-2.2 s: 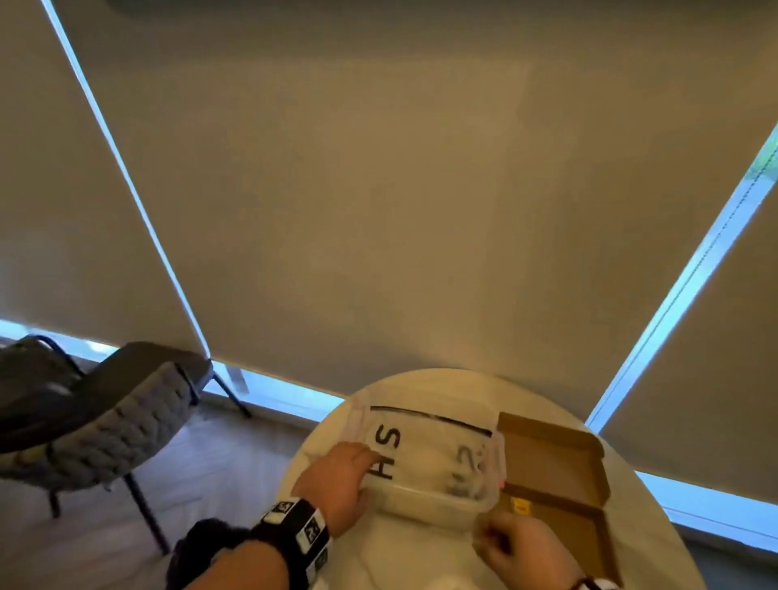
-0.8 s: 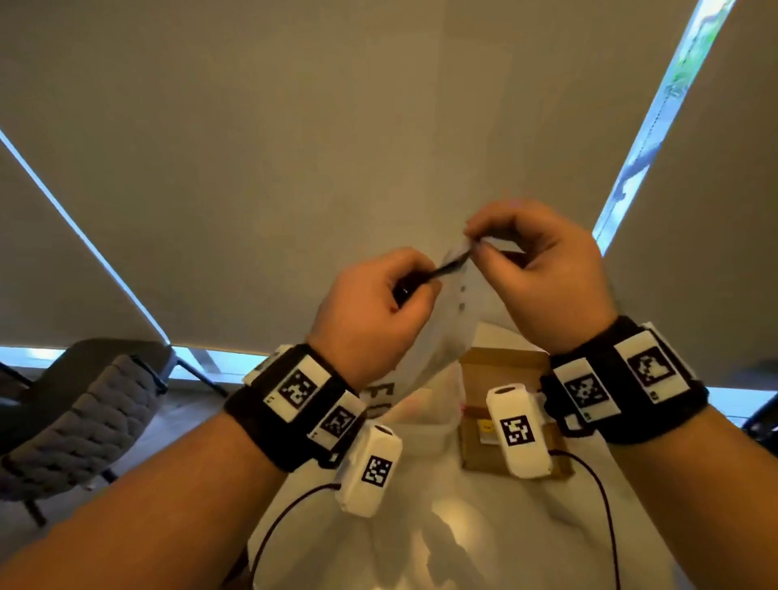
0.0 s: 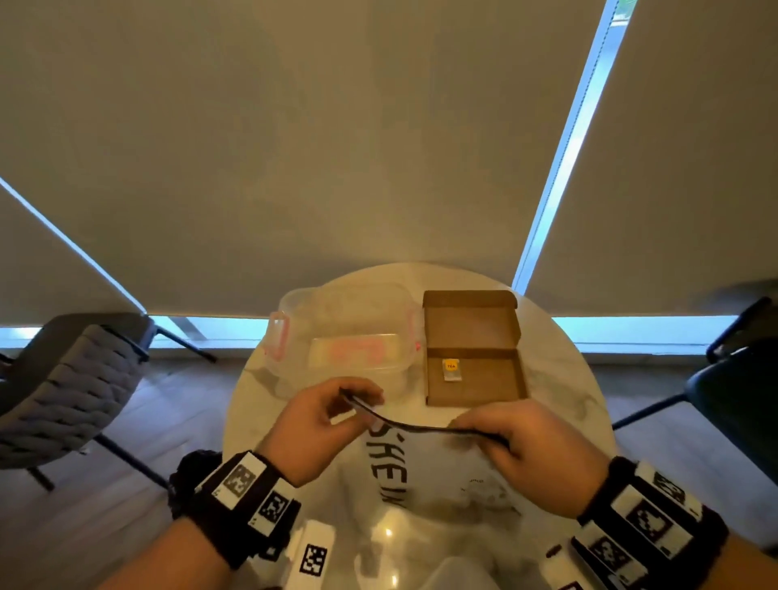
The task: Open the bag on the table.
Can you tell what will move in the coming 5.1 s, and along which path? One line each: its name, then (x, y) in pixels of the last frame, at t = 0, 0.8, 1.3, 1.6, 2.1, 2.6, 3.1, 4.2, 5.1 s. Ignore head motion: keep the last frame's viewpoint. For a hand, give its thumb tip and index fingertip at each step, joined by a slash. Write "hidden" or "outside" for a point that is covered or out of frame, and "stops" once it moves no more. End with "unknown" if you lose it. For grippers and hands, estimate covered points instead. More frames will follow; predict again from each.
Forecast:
translucent SHEIN zip bag: (432, 474) (432, 485) (439, 448) (444, 436) (434, 492) (448, 508) (444, 464) (448, 486) (437, 498)
left hand: (374, 419)/(379, 386) (420, 410)/(414, 413) (373, 404)/(361, 393) (351, 445)/(338, 442) (442, 450)/(453, 451) (441, 436)/(444, 444) (379, 451)/(382, 455) (403, 465)/(417, 468) (417, 485)/(404, 467)
right hand: (475, 437)/(439, 428) (409, 407)/(404, 390) (508, 361)/(501, 356) (572, 352)/(567, 342) (451, 382)/(446, 368) (468, 450)/(485, 458) (480, 442)/(474, 439) (514, 513)/(482, 509) (458, 487)/(453, 482)

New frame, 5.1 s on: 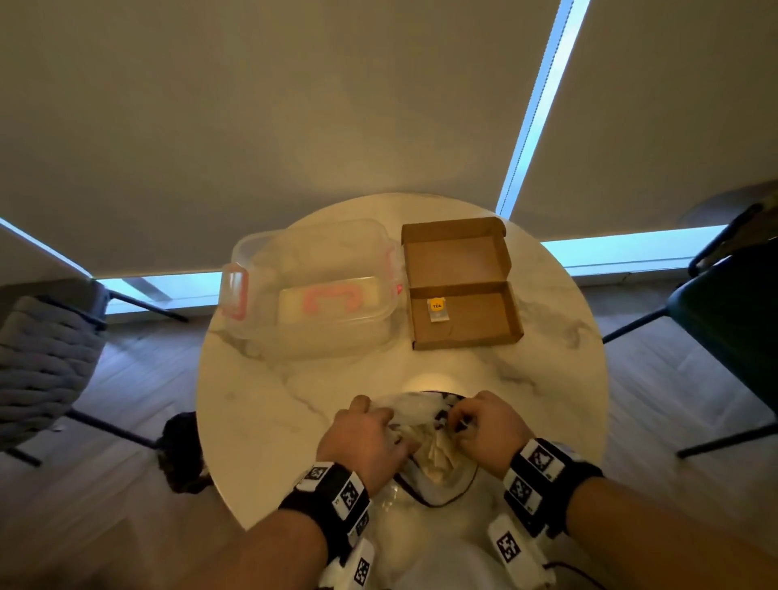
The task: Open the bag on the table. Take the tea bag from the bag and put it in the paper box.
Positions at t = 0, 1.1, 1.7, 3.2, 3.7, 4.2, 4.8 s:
translucent SHEIN zip bag: (432, 448) (447, 428) (444, 433) (451, 436) (443, 453) (455, 471) (442, 455)
open brown cardboard box: (459, 285) (459, 285) (459, 285) (462, 280) (457, 311) (455, 327) (456, 324)
left hand: (410, 437)/(394, 418) (393, 454)/(393, 414) (378, 441)/(399, 437) (414, 467)/(412, 400) (406, 490)/(413, 412) (420, 503)/(421, 427) (405, 480)/(415, 412)
right hand: (453, 433)/(447, 429) (497, 435)/(480, 424) (498, 424)/(477, 409) (485, 348)/(471, 336) (471, 372)/(448, 373) (458, 394)/(449, 390) (436, 465)/(440, 443)

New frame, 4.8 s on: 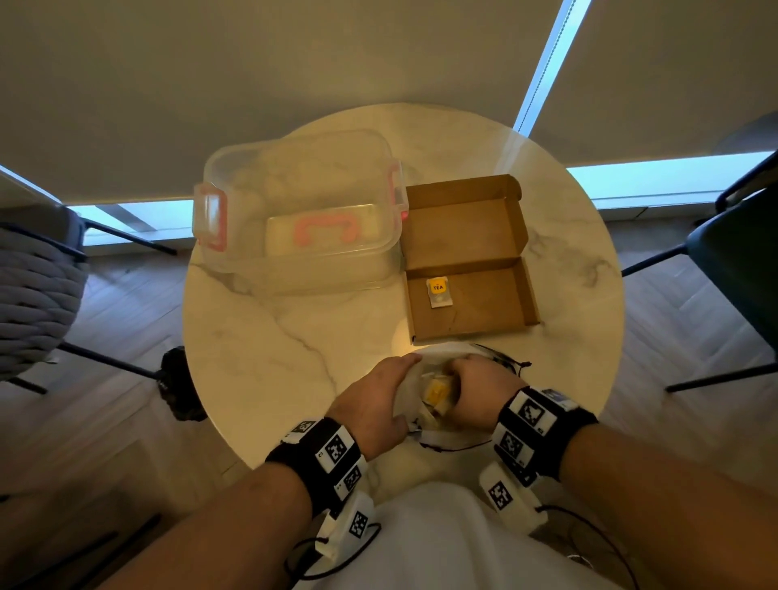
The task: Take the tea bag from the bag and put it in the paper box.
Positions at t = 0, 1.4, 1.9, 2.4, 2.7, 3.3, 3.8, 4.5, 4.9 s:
tea bag with yellow tag: (439, 291) (439, 291) (438, 290) (436, 289) (423, 291) (418, 297) stops
bunch of tea bags: (438, 392) (470, 367) (434, 315) (375, 328) (357, 333) (378, 326) (373, 330) (350, 354) (385, 339)
left hand: (406, 421)/(418, 353) (432, 381)/(415, 320) (446, 319)/(450, 288) (379, 319)/(382, 306) (358, 327)/(364, 309) (386, 324)/(385, 308) (389, 320)/(384, 311) (361, 345)/(362, 333) (398, 331)/(398, 316)
right hand: (438, 406)/(443, 383) (475, 372)/(470, 352) (442, 308)/(441, 300) (444, 291)/(446, 288) (433, 291)/(435, 284) (427, 279)/(422, 273) (448, 316)/(442, 309) (436, 329)/(429, 323) (423, 289)/(411, 303)

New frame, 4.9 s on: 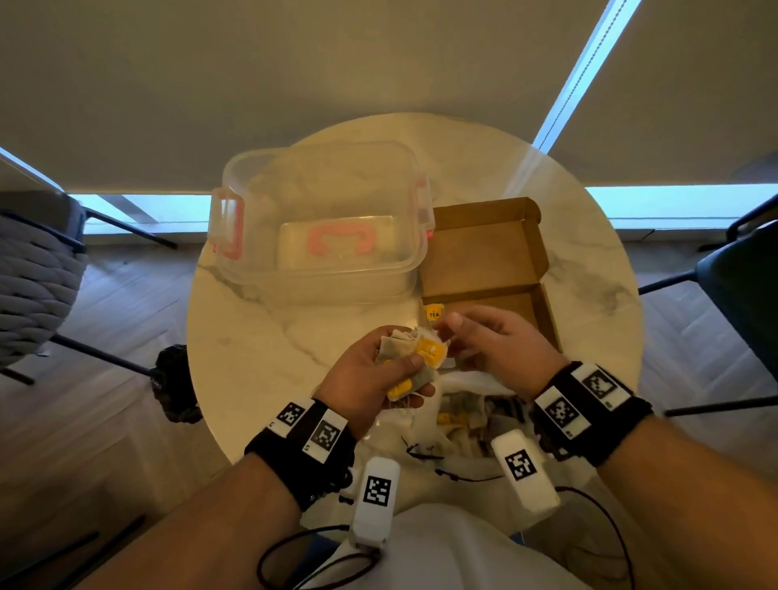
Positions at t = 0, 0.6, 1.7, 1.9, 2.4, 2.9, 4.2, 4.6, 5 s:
bunch of tea bags: (405, 364) (424, 353) (384, 373) (391, 372) (414, 354) (387, 361) (438, 353) (446, 361) (433, 362)
tea bag with yellow tag: (429, 352) (458, 365) (464, 350) (463, 351) (466, 352) stops
tea bag with yellow tag: hidden hidden hidden hidden (440, 370) (469, 326) (464, 320) stops
tea bag with yellow tag: hidden hidden hidden hidden hidden hidden (452, 349) (469, 377) (487, 358)
left hand: (420, 356)/(419, 339) (443, 359)/(436, 344) (394, 376)/(395, 355) (389, 383)/(400, 355) (437, 358)/(429, 339) (402, 355)/(401, 349) (464, 361)/(453, 352) (471, 359)/(460, 359) (435, 349)/(434, 356)
right hand: (449, 315)/(434, 328) (463, 371)/(468, 361) (471, 358)/(471, 346) (465, 357)/(472, 351) (451, 360)/(450, 335) (483, 332)/(483, 328) (461, 345)/(462, 335) (484, 373)/(468, 347) (502, 366)/(510, 355)

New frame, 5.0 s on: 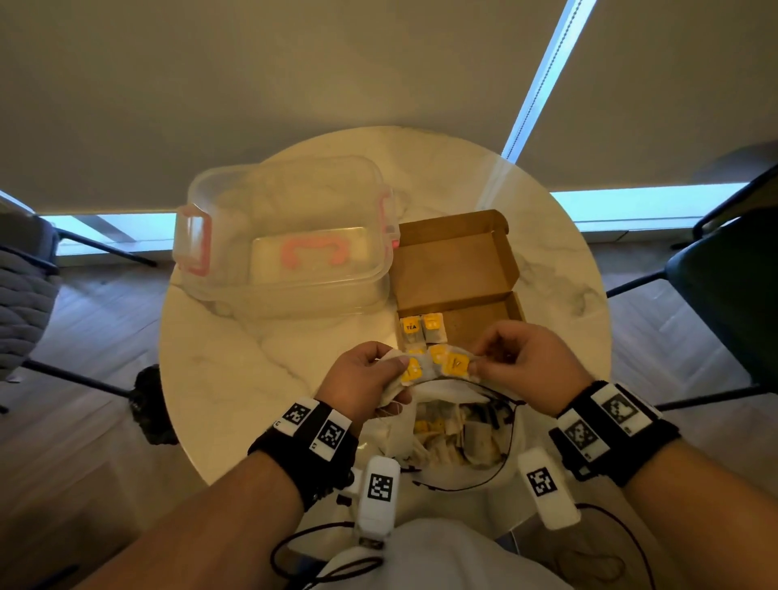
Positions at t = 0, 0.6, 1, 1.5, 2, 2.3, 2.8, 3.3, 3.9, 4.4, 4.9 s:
bunch of tea bags: (404, 370) (373, 384) (388, 371) (413, 366) (370, 377) (373, 375) (416, 357) (415, 376) (398, 369) (423, 359) hidden
tea bag with yellow tag: hidden (382, 378) (403, 368) (437, 376) (459, 325) stops
plain white tea bag: hidden hidden hidden hidden hidden hidden (440, 336) (508, 329) (481, 354) stops
left hand: (405, 357)/(405, 364) (371, 370)/(371, 374) (392, 361)/(392, 357) (430, 361)/(429, 362) (359, 383)/(379, 365) (367, 376)/(369, 364) (419, 350)/(416, 343) (410, 378)/(427, 356) (393, 369)/(397, 350) (416, 354)/(419, 340) (426, 370)/(434, 356)
right hand: (470, 370)/(477, 360) (470, 351)/(469, 346) (453, 343)/(461, 346) (445, 383)/(445, 362) (463, 328)/(464, 324) (463, 331)/(457, 322) (437, 347)/(438, 341) (501, 329)/(507, 339) (494, 353)/(490, 348) (469, 347)/(457, 315) (482, 345)/(481, 336)

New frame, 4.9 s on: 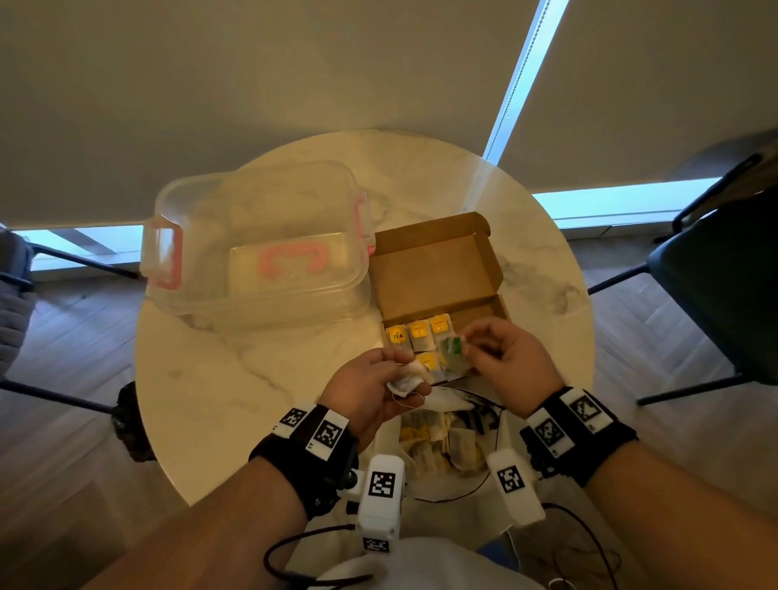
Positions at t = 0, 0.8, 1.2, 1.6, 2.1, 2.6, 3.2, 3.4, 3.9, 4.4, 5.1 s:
translucent SHEIN zip bag: (442, 443) (442, 443) (442, 443) (442, 443) (442, 443) (442, 443) (442, 443) (442, 443) (442, 443) (415, 435) (419, 443)
tea bag with green tag: (453, 352) (458, 323) stops
tea bag with yellow tag: (406, 382) (400, 384) (405, 384) (426, 354) (468, 360) (491, 337) (489, 351) stops
left hand: (406, 377)/(414, 362) (393, 400)/(405, 366) (396, 394)/(406, 374) (419, 370)/(433, 348) (466, 365)/(467, 361) (485, 344)/(480, 338) (484, 359)/(482, 341) (486, 361)/(481, 345) (371, 392)/(385, 390) (383, 439)/(388, 425) (388, 435)/(390, 421)
right hand: (463, 349)/(461, 340) (468, 329)/(461, 320) (463, 331)/(450, 324) (449, 364)/(442, 340) (480, 366)/(483, 344) (518, 361)/(513, 347) (519, 362)/(511, 353) (517, 359)/(509, 353) (510, 380)/(502, 370) (428, 440)/(437, 406) (428, 467)/(427, 418)

